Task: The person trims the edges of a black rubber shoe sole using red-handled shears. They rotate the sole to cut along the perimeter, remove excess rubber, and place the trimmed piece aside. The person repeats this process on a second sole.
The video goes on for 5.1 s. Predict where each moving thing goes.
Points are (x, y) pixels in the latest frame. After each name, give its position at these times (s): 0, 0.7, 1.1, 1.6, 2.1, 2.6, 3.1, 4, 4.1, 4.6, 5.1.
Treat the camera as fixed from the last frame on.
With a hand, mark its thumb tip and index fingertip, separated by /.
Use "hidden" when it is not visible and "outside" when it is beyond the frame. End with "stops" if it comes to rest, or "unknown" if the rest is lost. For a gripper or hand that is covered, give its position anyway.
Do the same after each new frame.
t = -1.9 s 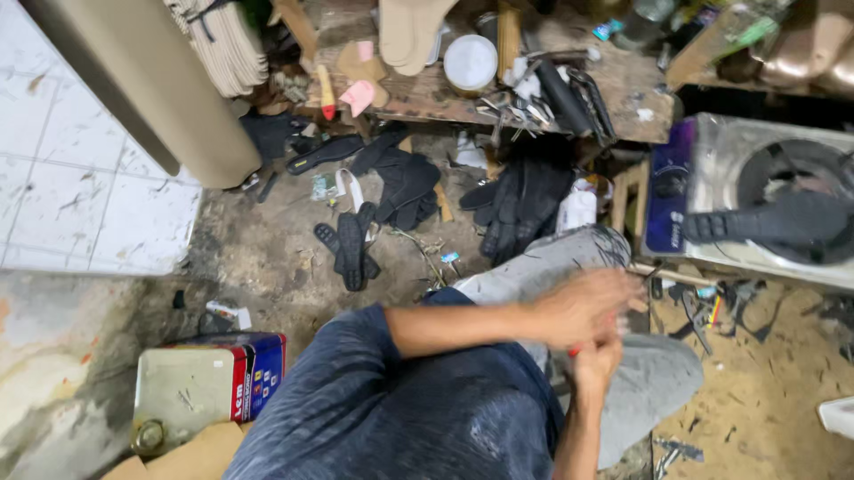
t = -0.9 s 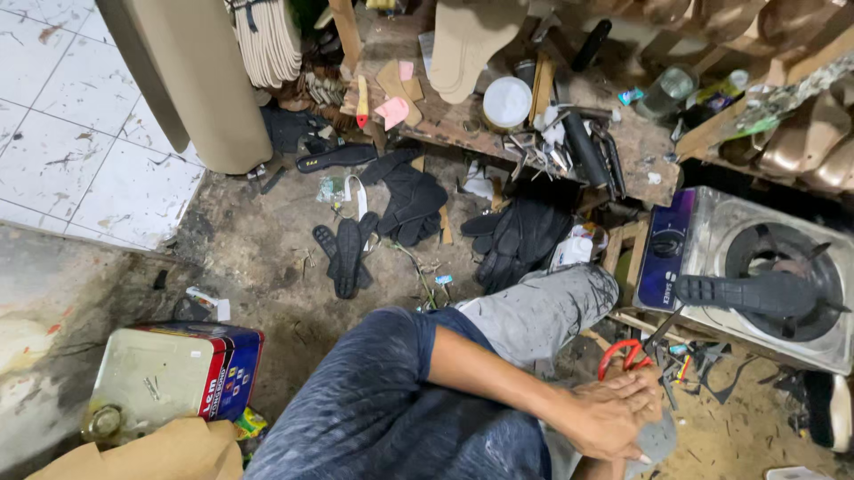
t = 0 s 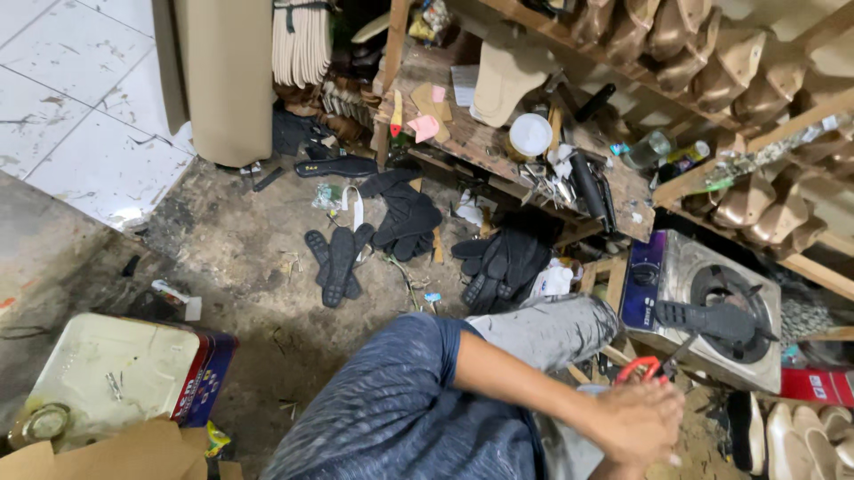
red-handled shears: (663, 364) (646, 427) (645, 457) (630, 448) (636, 462) (616, 445) (645, 439) (647, 461) (661, 454) (664, 440) outside
black rubber shoe sole: (707, 320) (707, 320) (707, 320) (717, 320) (719, 309) (705, 323) (733, 301) (703, 340) (713, 329) (698, 333) (696, 362)
left hand: (674, 460)/(682, 407) (608, 441)/(601, 393) (673, 391)/(635, 401) (703, 338)/(721, 322) (732, 307)/(727, 311) (713, 341)/(736, 322) (744, 330)/(773, 290) (725, 366)/(744, 320) (740, 357)/(761, 316) (716, 364)/(741, 323) (719, 370)/(739, 344)
right hand: (641, 376)/(652, 386) (617, 415)/(628, 425) (625, 434)/(624, 449) (605, 432)/(605, 443) (613, 446)/(614, 455) (595, 439)/(593, 452) (636, 445)/(624, 437) (642, 444)/(634, 434) (661, 446)/(635, 433) (666, 443)/(639, 413) (654, 432)/(672, 412)

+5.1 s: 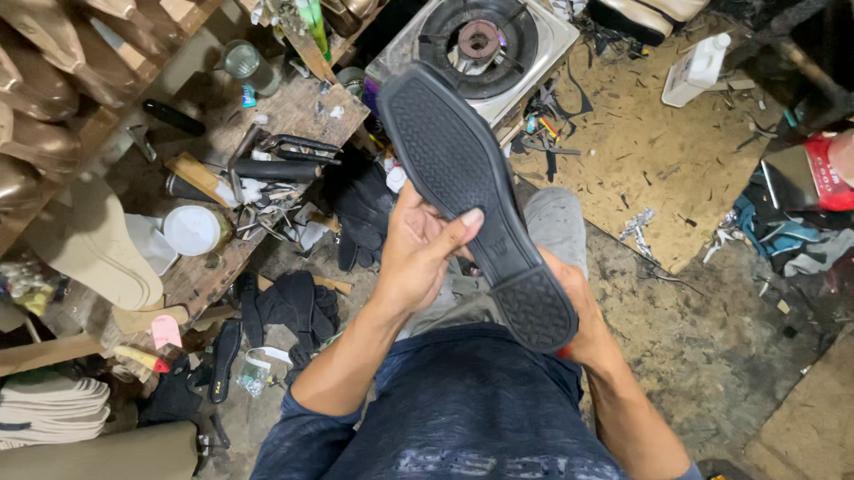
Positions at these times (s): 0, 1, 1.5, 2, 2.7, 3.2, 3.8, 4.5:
red-handled shears: (563, 349) (530, 255) (530, 252) (527, 247) (538, 248) (530, 258) (534, 253) (539, 261)
black rubber shoe sole: (474, 203) (475, 230) (469, 208) (463, 210) (452, 226) (447, 233) (444, 240) (437, 247)
left hand: (474, 220)/(459, 175) (467, 216)/(449, 157) (463, 208)/(456, 163) (456, 203)/(453, 166) (429, 180)/(443, 156) (444, 215)/(448, 191) (443, 227)/(449, 204) (436, 242)/(447, 218)
right hand: (515, 305)/(508, 266) (520, 277)/(537, 274) (517, 279)/(535, 273) (513, 276)/(530, 271) (530, 278)/(532, 281) (513, 313)/(541, 260) (520, 305)/(557, 260) (541, 306)/(577, 273)

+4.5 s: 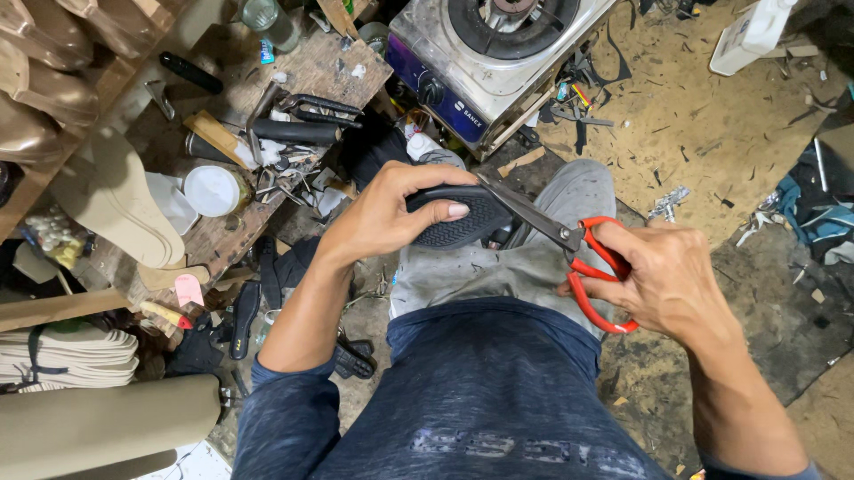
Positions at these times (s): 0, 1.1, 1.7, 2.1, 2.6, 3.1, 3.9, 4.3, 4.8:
red-handled shears: (567, 237) (531, 228) (529, 234) (522, 246) (521, 228) (529, 228) (527, 236) (520, 234) (519, 240)
black rubber shoe sole: (460, 217) (414, 131) (416, 132) (429, 146) (431, 143) (431, 138) (434, 138) (439, 144) (429, 154)
left hand: (461, 212)/(473, 187) (471, 179)/(443, 134) (459, 179)/(437, 135) (433, 154)/(435, 131) (462, 186)/(440, 143) (458, 182)/(435, 123) (437, 159)/(423, 113) (455, 179)/(418, 121) (444, 176)/(410, 125)
right hand: (566, 284)/(607, 251) (503, 272)/(544, 228) (518, 272)/(550, 259) (518, 286)/(524, 270) (501, 273)/(542, 246) (517, 271)/(550, 258) (513, 283)/(544, 265) (505, 280)/(542, 250) (507, 289)/(538, 262)

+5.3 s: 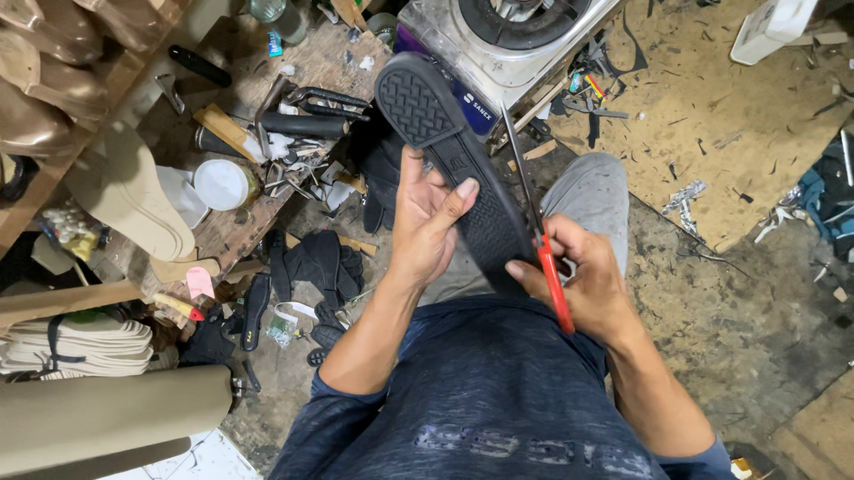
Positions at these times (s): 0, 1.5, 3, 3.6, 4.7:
red-handled shears: (539, 232) (525, 246) (538, 223) (530, 221) (558, 218)
black rubber shoe sole: (458, 167) (456, 187) (451, 188) (452, 187) (429, 184)
left hand: (470, 184)/(440, 134) (428, 157)/(404, 132) (447, 184)/(446, 142) (450, 187)/(452, 150) (427, 195)/(431, 167)
right hand: (515, 270)/(537, 258) (513, 284)/(541, 273) (526, 267)/(562, 236) (513, 267)/(556, 233) (546, 260)/(577, 242)

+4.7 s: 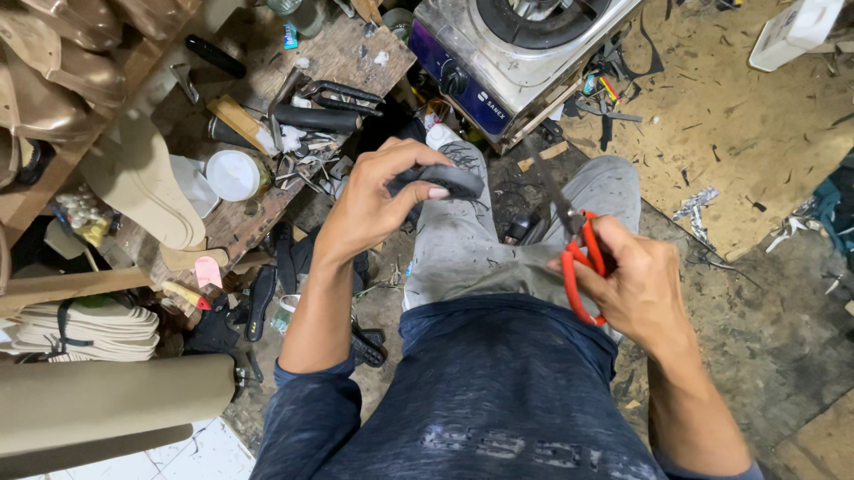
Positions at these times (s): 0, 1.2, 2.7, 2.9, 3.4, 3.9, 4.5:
red-handled shears: (570, 220) (529, 212) (517, 222) (515, 222) (533, 228) (546, 226) (548, 223)
black rubber shoe sole: (442, 181) (421, 145) (443, 151) (437, 150) (399, 137) (414, 273) (464, 222)
left hand: (438, 193)/(444, 165) (459, 174)/(435, 134) (448, 173)/(451, 152) (444, 180)/(448, 148) (437, 181)/(421, 131) (479, 205)/(472, 187) (473, 215)/(485, 199)
right hand: (556, 262)/(589, 245) (498, 263)/(545, 218) (497, 269)/(542, 234) (494, 273)/(532, 225) (517, 279)/(562, 244) (529, 257)/(551, 248) (537, 265)/(576, 241)

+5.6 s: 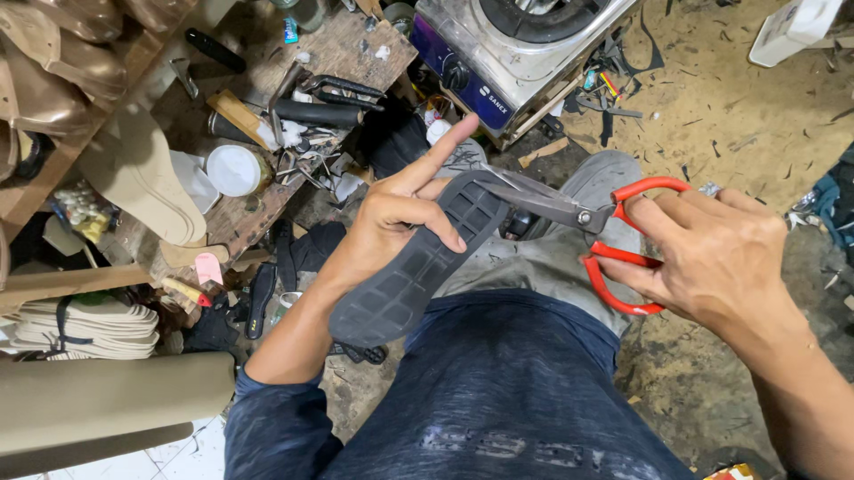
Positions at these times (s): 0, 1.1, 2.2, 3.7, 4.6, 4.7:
red-handled shears: (587, 219) (591, 234) (595, 249) (622, 204) (591, 210) (574, 215)
black rubber shoe sole: (420, 260) (399, 282) (398, 297) (522, 271) (492, 219) (501, 210)
left hand: (463, 244)/(461, 244) (444, 283)/(440, 277) (435, 315)/(439, 307) (521, 226)/(522, 169) (488, 211)/(489, 180) (485, 208)/(481, 183)
right hand: (595, 264)/(635, 215) (620, 274)/(659, 231) (641, 274)/(662, 224) (598, 259)/(574, 255) (561, 244)/(560, 242) (557, 246)/(557, 237)

